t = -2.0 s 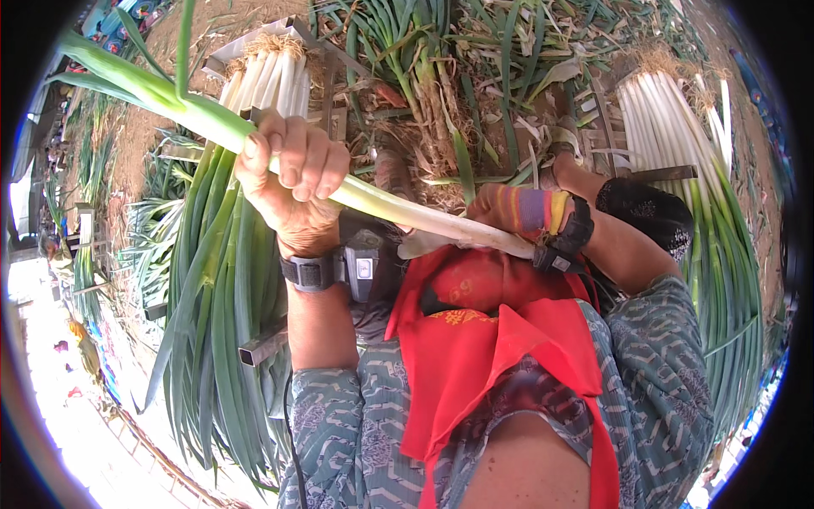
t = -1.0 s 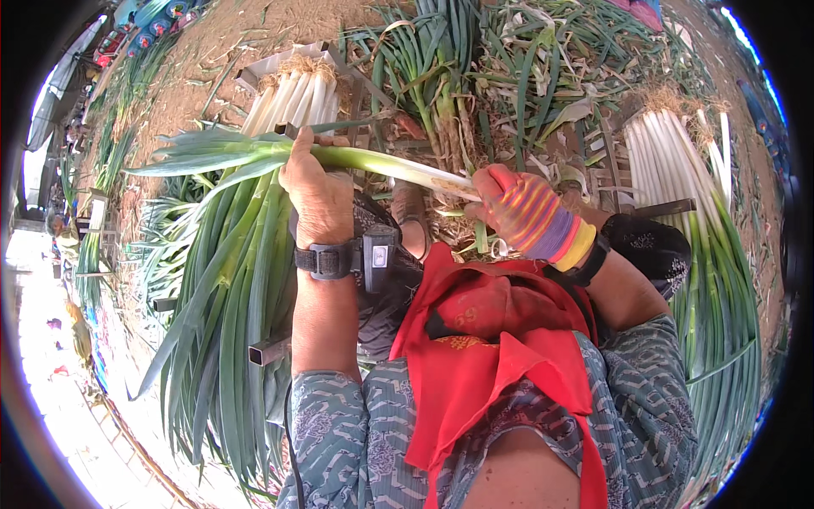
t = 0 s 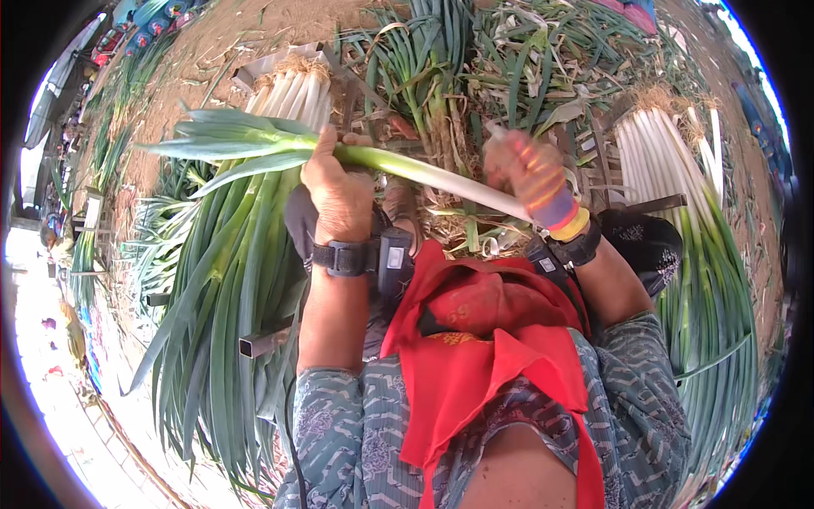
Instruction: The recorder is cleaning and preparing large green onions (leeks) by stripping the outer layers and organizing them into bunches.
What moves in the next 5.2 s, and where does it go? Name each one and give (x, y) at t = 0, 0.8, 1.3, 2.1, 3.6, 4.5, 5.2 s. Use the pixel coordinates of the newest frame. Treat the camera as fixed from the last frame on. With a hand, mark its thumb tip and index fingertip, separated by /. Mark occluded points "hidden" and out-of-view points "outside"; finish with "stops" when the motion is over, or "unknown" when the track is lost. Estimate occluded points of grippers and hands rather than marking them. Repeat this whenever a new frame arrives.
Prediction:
large green onion: (356, 155) (319, 164) (267, 149) (227, 194) hidden hidden hidden
large green onion with bent leaves: hidden hidden hidden hidden (461, 43) (455, 51) (442, 41)
thin green onion: hidden hidden hidden hidden (478, 99) (473, 78) (473, 78)
left hand: (327, 126)/(332, 135) (285, 126)/(291, 138) (239, 118)/(259, 124) (216, 246)/(201, 212) (430, 72)/(432, 75) (428, 75)/(433, 77) (452, 70)/(459, 74)
right hand: (496, 148)/(497, 151) (574, 196)/(576, 181) (419, 257)/(415, 230) (273, 113)/(269, 104) (497, 160)/(499, 159) (471, 123)/(463, 119) (473, 126)/(489, 89)

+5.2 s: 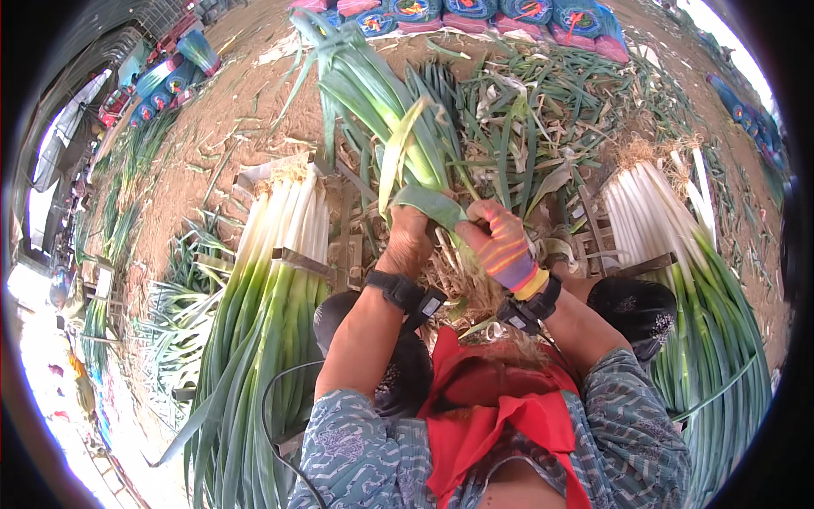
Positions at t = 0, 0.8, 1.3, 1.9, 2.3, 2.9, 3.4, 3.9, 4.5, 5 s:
large green onion with bent leaves: (420, 159) (415, 177) (457, 134) (463, 149) (453, 152) (419, 197) (399, 208) (407, 203) (414, 211) (420, 232)
left hand: (432, 190)/(440, 190) (431, 190)/(422, 173) (489, 196)/(477, 189) (461, 173)/(460, 160) (497, 330)/(504, 322) (428, 199)/(424, 188) (429, 213)/(418, 199) (427, 209)/(422, 196) (414, 207)/(418, 192) (367, 184)/(419, 190)
right hand: (458, 242)/(470, 201) (468, 300)/(472, 280) (491, 272)/(501, 262) (506, 285)/(516, 274) (522, 280)/(526, 274) (488, 259)/(493, 232) (467, 224)/(462, 207) (462, 246)/(465, 227) (464, 255)/(462, 248) (489, 293)/(496, 292)

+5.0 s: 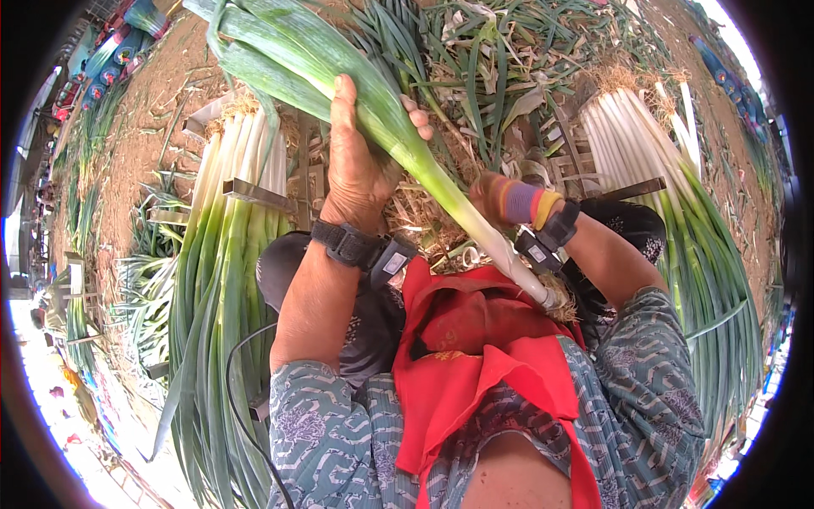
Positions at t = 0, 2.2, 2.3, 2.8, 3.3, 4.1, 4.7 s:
large green onion with bent leaves: (394, 137) (280, 149) (300, 139) (319, 149) (322, 145) (336, 140) (90, 231)
peeled onion outer layer: hidden (632, 245) (632, 227) hidden hidden hidden hidden
left hand: (333, 79)/(394, 88) (301, 126)/(293, 135) (320, 118)/(312, 125) (321, 118)/(311, 124) (324, 114)/(313, 122) (378, 103)/(376, 110) (73, 216)/(88, 197)
right hand: (472, 212)/(478, 211) (626, 266)/(629, 257) (616, 229)/(617, 214) (500, 255)/(513, 228) (484, 252)/(497, 243) (572, 214)/(579, 206) (289, 289)/(266, 248)

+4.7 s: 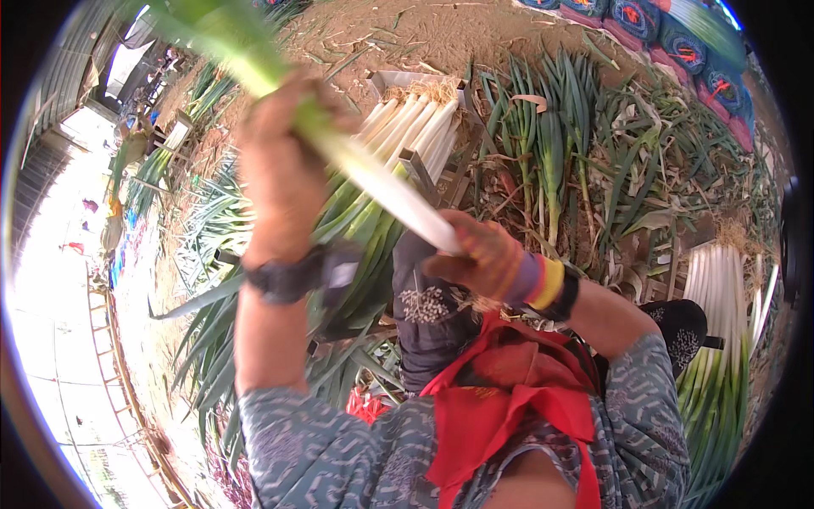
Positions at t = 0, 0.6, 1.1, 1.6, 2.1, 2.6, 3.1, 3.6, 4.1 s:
large green onion with bent leaves: (290, 108) (326, 214) (288, 179) (313, 181) (316, 181) (310, 180) (326, 161) hidden hidden
thick leafy green onion: (551, 165) (551, 165) (551, 165) (551, 165) (551, 165) (551, 165) (547, 190) (517, 172) (469, 175)
left hand: (300, 85)/(319, 82) (342, 230)/(336, 193) (294, 194)/(282, 176) (324, 183)/(307, 179) (326, 181)/(310, 185) (308, 189)/(311, 190) (330, 172)/(313, 168) (546, 162)/(541, 167) (537, 200)/(527, 167)
right hand: (435, 269)/(434, 227) (450, 174)/(435, 157) (450, 150)/(444, 130) (516, 263)/(519, 257) (507, 301)/(511, 288) (511, 278)/(512, 267) (535, 252)/(542, 260) (528, 267)/(525, 258) (531, 235)/(539, 210)

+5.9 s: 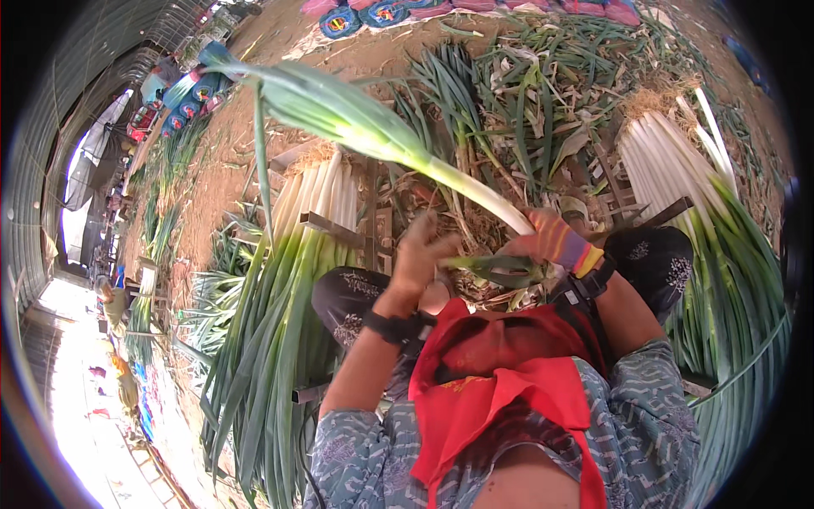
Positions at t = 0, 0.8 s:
thick leafy green onion: (401, 146) (403, 213)
left hand: (452, 238)/(445, 228) (419, 211)/(425, 205)
right hand: (507, 248)/(510, 232) (464, 238)/(469, 239)

